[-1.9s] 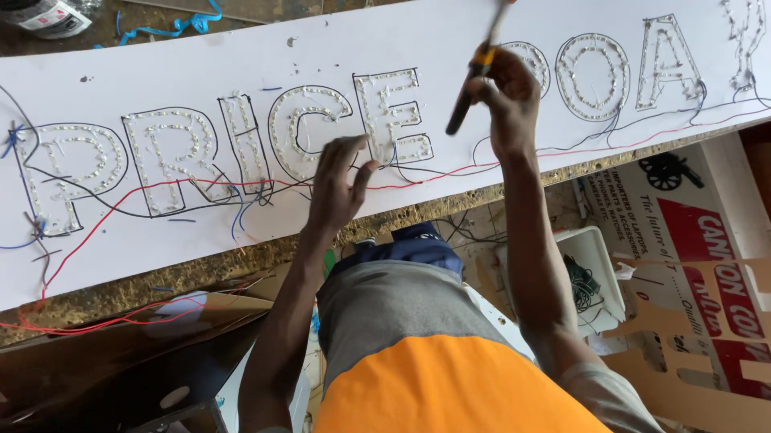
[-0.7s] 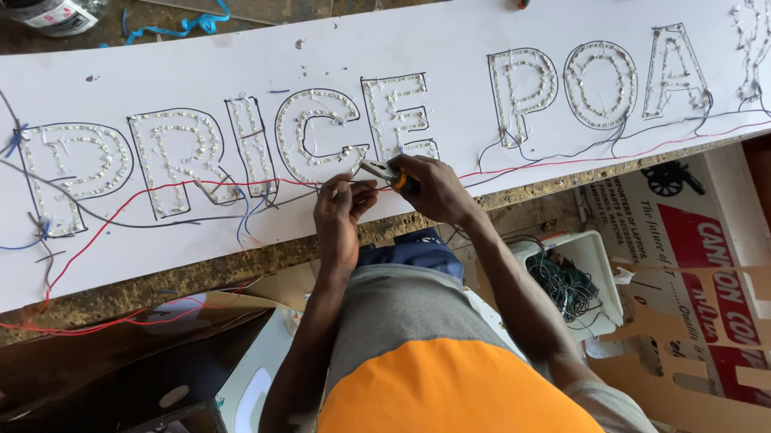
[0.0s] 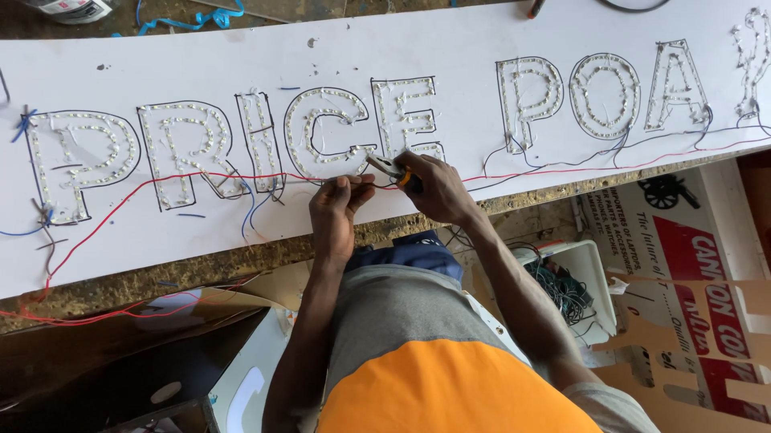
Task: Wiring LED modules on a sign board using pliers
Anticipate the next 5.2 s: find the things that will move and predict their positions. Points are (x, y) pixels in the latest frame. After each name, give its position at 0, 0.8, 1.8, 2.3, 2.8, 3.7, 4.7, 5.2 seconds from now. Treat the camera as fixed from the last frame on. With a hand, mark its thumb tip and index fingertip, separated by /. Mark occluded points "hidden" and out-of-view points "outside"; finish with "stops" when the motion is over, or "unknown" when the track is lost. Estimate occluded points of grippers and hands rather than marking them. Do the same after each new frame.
orange and black pliers: (401, 177) (401, 173) (370, 176) (372, 178) (374, 174) (373, 170) stops
long black wire: (355, 179) (337, 170) (340, 175) (340, 175) (339, 180) (341, 177) (339, 172) (330, 173)
left hand: (342, 176)/(358, 181) (305, 164)/(309, 154) (317, 168)/(323, 166) (318, 169)/(323, 167) (301, 166)/(319, 169) (304, 167)/(322, 167) (280, 161)/(299, 163) (241, 160)/(256, 157)
right hand: (399, 185)/(395, 170) (400, 184)/(394, 168) (379, 183)/(368, 171) (376, 183)/(370, 175) (382, 183)/(374, 172) (385, 181)/(375, 166) (384, 178)/(372, 163) (385, 184)/(374, 167)

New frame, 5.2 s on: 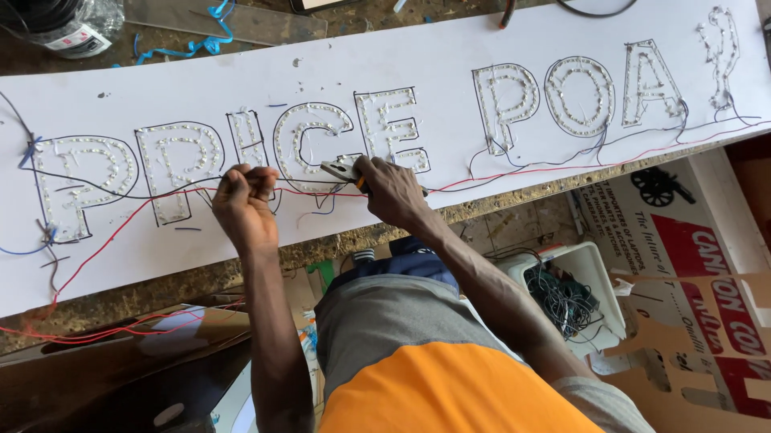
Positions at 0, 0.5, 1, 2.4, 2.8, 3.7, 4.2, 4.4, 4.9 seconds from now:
orange and black pliers: (357, 178) (377, 159) (435, 120) (374, 249) (340, 209) (358, 212) (381, 212) (382, 210) (349, 233)
long black wire: (319, 182) (322, 178) (334, 178) (302, 196) (299, 182) (329, 183) (303, 188) (305, 188) (306, 195)
left hand: (233, 172)/(248, 169) (255, 158)/(269, 153) (276, 163)/(293, 165) (274, 207)/(290, 206) (277, 169)/(289, 174) (341, 197)/(336, 202) (299, 201)/(293, 191) (296, 199)/(292, 191) (273, 194)/(282, 176)
right hand: (374, 190)/(362, 174) (375, 178)/(365, 156) (419, 123)/(420, 97) (361, 264)/(358, 233) (333, 232)/(334, 199) (351, 230)/(352, 206) (364, 230)/(368, 196) (369, 218)/(375, 196) (339, 248)/(340, 224)

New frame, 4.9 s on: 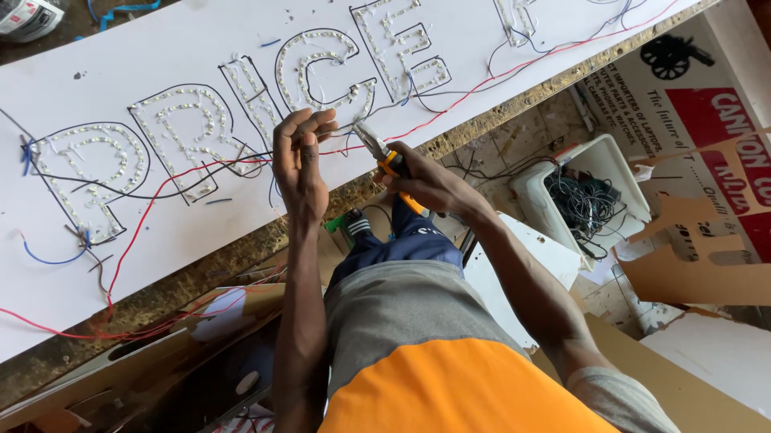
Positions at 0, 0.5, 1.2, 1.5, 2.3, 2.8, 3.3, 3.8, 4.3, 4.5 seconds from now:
orange and black pliers: (390, 164) (372, 164) (359, 161) (365, 149) (366, 162) (367, 159) (385, 148) (423, 130) (440, 109) (458, 115)
long black wire: (341, 129) (338, 133) (329, 141) (316, 136) (322, 129) (324, 131) (344, 126) (343, 92) (338, 102) (337, 101)
left hand: (308, 135)/(310, 113) (316, 140)/(318, 121) (309, 151)/(316, 132) (292, 170)/(290, 160) (304, 124)/(319, 122) (342, 141)/(344, 133) (352, 135)/(354, 135) (336, 98)/(343, 98) (330, 114)/(336, 118) (330, 107)/(336, 113)
right hand: (384, 181)/(377, 157) (365, 183)/(357, 159) (352, 175)/(341, 154) (350, 179)/(360, 130) (350, 174)/(349, 152) (356, 183)/(354, 141) (382, 179)/(362, 138) (413, 145)/(400, 117) (423, 126)/(420, 95) (360, 143)/(351, 121)

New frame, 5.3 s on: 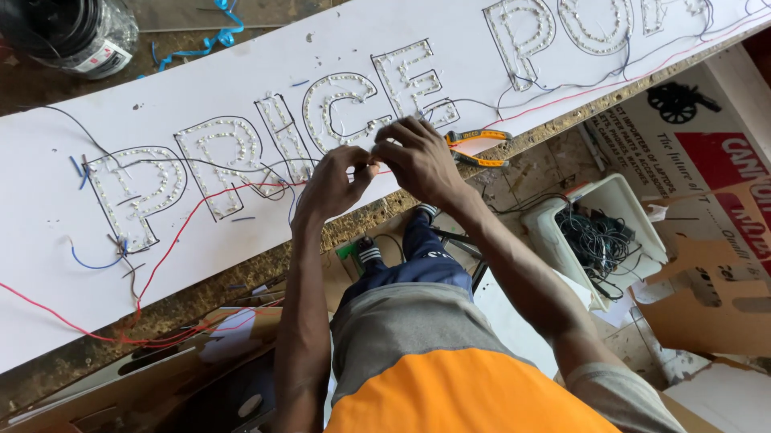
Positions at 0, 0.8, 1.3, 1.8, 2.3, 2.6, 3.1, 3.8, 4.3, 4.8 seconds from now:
right hand: (377, 151)/(375, 156) (366, 155)/(368, 158) (375, 153)/(371, 153) (375, 151)/(373, 149) (376, 149)/(377, 149) (379, 152)/(373, 131) (376, 170)/(371, 166) (402, 122)/(394, 118) (376, 165)/(372, 167) (378, 174)/(375, 160)

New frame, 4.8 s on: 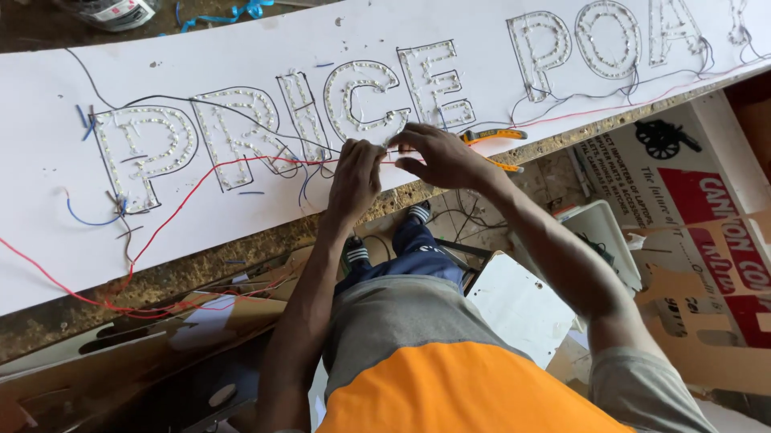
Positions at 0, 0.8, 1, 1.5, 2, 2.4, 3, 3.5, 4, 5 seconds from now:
right hand: (395, 162)/(393, 148) (397, 145)/(394, 147) (395, 150)/(388, 150) (391, 150)/(391, 165) (386, 149)/(390, 154) (390, 146)/(385, 117) (394, 154)/(382, 150) (400, 157)/(392, 152) (387, 144)/(392, 149) (394, 152)/(390, 161)

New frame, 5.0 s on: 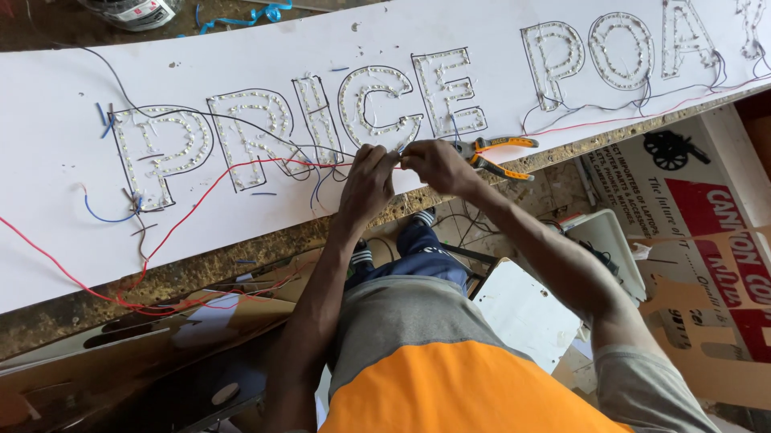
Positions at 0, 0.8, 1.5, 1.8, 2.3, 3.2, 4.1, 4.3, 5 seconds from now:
right hand: (406, 158)/(402, 167) (404, 151)/(406, 150) (406, 153)/(406, 164) (404, 155)/(404, 163) (406, 152)/(402, 157) (406, 153)/(405, 162) (406, 156)/(406, 149) (410, 156)/(405, 161) (402, 157)/(393, 165)

